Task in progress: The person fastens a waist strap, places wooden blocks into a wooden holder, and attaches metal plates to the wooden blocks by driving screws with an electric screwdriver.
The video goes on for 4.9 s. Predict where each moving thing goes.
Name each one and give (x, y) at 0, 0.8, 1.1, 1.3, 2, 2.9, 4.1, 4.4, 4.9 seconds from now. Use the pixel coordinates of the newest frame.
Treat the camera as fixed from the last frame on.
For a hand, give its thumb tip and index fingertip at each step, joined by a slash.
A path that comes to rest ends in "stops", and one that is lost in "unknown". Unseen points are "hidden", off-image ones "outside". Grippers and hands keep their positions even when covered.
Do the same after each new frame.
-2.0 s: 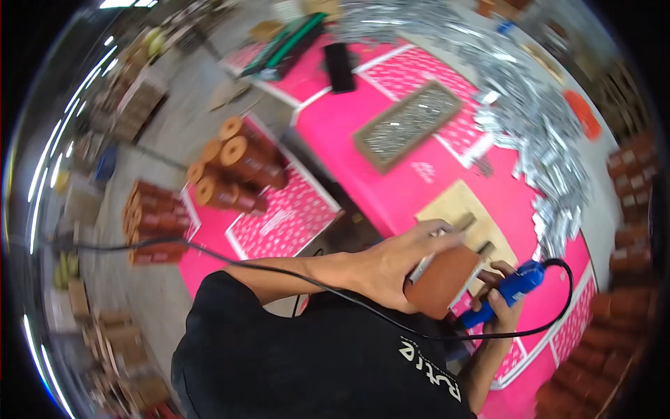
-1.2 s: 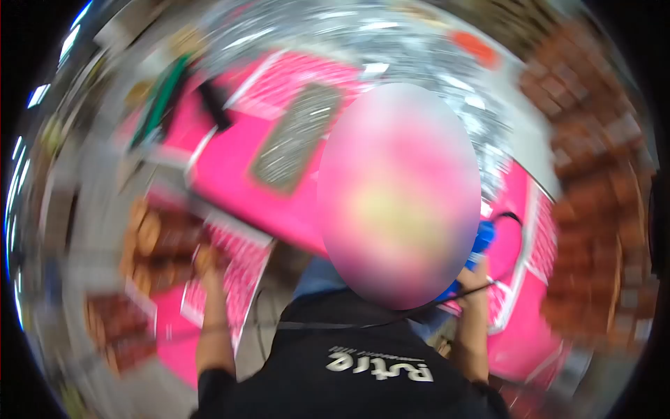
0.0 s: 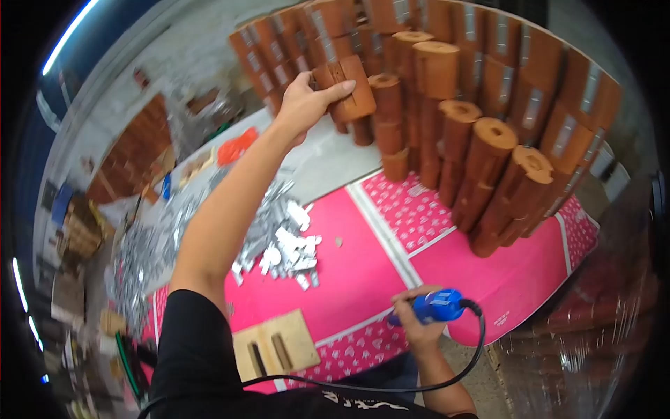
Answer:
brown grooved cylindrical wooden block: (345, 89) (265, 364) stops
blue electric screwdriver: (427, 308) (313, 286) (321, 294) stops
left hand: (351, 86)/(330, 80) (261, 363)/(244, 345) (231, 405)/(229, 394) outside (271, 410)/(282, 416) outside outside outside outside
right hand: (395, 304)/(412, 293) (293, 314)/(296, 285) (315, 393)/(320, 380) (301, 395)/(303, 381) (321, 402)/(325, 385) outside outside (337, 417)/(336, 413) outside

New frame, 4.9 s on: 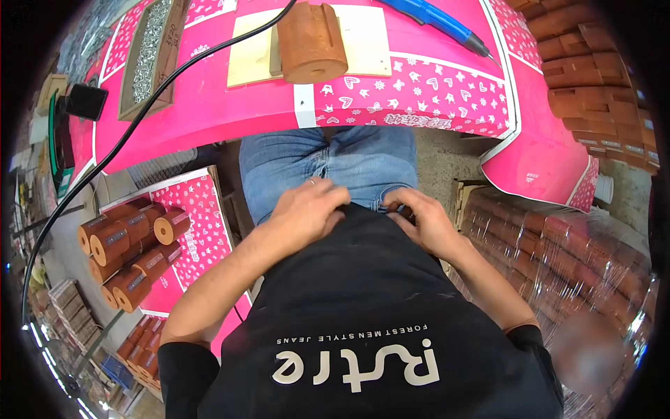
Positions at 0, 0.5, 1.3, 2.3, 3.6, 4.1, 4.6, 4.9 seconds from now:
black mesh pouch with buckle strap: hidden hidden hidden hidden hidden hidden (110, 307) (114, 326)
left hand: (339, 216)/(342, 207) (331, 240)/(332, 227) (358, 233)/(351, 221) (359, 229)/(356, 207) unknown
right hand: (394, 219)/(389, 210) (379, 227)/(375, 218) (385, 227)/(368, 217) (389, 229)/(392, 205) (193, 376)/(167, 370) unknown

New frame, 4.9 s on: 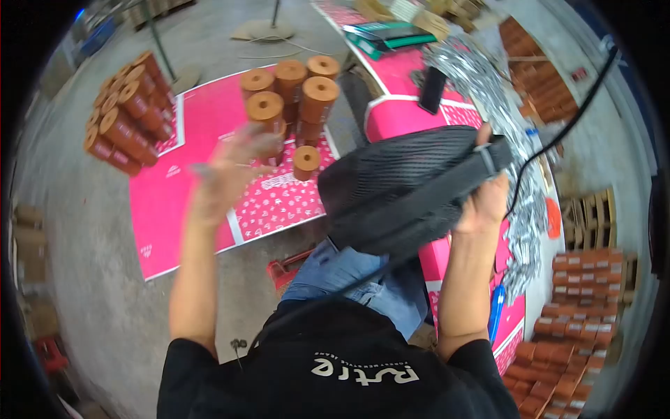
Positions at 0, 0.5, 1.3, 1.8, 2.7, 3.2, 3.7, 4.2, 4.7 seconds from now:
black mesh pouch with buckle strap: (403, 191) (359, 215) (358, 234) (322, 250) (334, 246) (395, 270) (494, 280) (477, 273) (310, 276)
left hand: (191, 166)/(263, 126) (270, 192)/(330, 200) (304, 193)/(339, 199) (311, 166)/(326, 195) (309, 268)/(329, 194) (356, 263)/(323, 183) (502, 236)/(479, 211) (468, 225)/(449, 204) (216, 242)/(258, 254)
right hand: (491, 137)/(475, 133) (434, 161)/(416, 153) (416, 166)/(399, 171) (417, 214)/(369, 210) (409, 222)/(370, 208) (449, 279)/(416, 272) (532, 307)/(509, 291) (536, 297)/(513, 302) (432, 237)/(368, 220)

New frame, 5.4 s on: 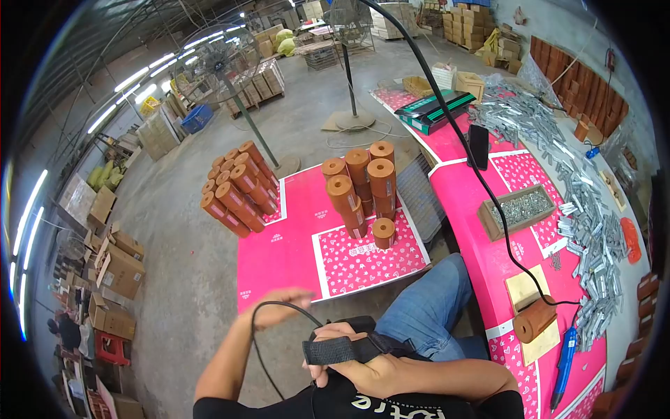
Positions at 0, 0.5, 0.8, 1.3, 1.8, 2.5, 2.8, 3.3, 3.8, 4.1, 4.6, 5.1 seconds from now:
black mesh pouch with buckle strap: (356, 340) (374, 340) (424, 291) (443, 316) hidden hidden hidden hidden hidden hidden hidden hidden
left hand: (308, 309)/(313, 299) (378, 356)/(402, 320) (411, 304)/(413, 296) (430, 332)/(414, 332) (364, 343)/(354, 353) (369, 329)/(369, 339) (410, 290)/(403, 299) (497, 300)/(485, 308) (507, 285)/(498, 296) (492, 364)/(482, 369) (487, 369)/(476, 373) (484, 371)/(476, 375)
right hand: (328, 360)/(312, 366) (343, 354)/(334, 346) (387, 316)/(383, 295) (470, 412)/(462, 413) outside outside outside outside (496, 415)/(488, 409) (489, 379)/(478, 378) stops

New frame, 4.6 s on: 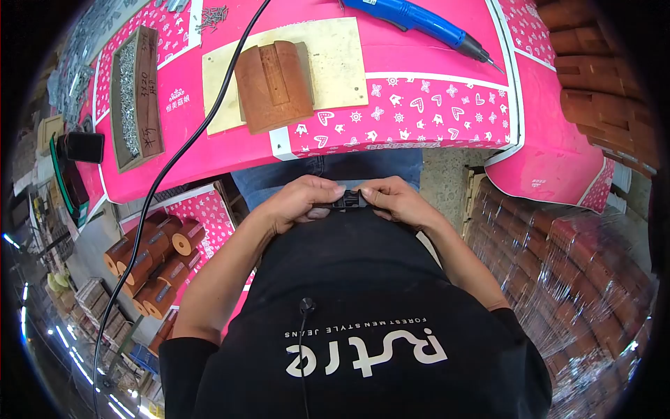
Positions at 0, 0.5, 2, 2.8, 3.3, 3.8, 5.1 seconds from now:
left hand: (342, 187)/(345, 202) (346, 186)/(349, 200) (359, 179)/(364, 189) (316, 185)/(311, 188) (211, 365)/(222, 337) (162, 363)/(165, 354) unknown
right hand: (362, 191)/(353, 201) (368, 184)/(356, 195) (372, 174)/(363, 189) (374, 195)/(373, 191) (215, 261)/(214, 249) (135, 327)/(149, 296) unknown

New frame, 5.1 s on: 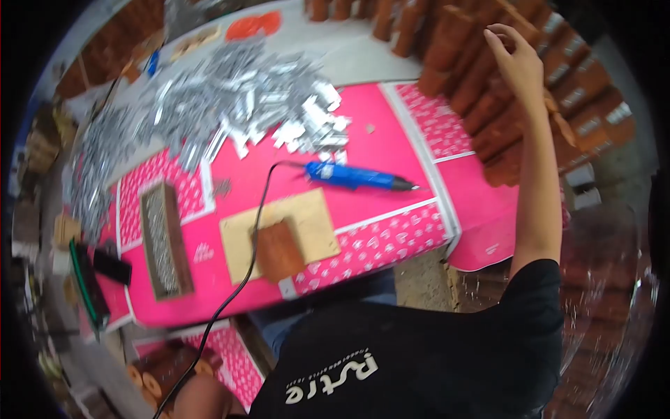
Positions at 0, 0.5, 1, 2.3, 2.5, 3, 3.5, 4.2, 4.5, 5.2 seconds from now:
blue electric screwdriver: (358, 177) (363, 169) (370, 157) (393, 237) (401, 230) (395, 215) (407, 197) (383, 160) (401, 171) (411, 172)
pile of silver metal plates: (249, 103) (249, 103) (249, 103) (249, 103) (249, 103) (228, 102) (236, 106) (259, 139) (261, 128) (284, 144)

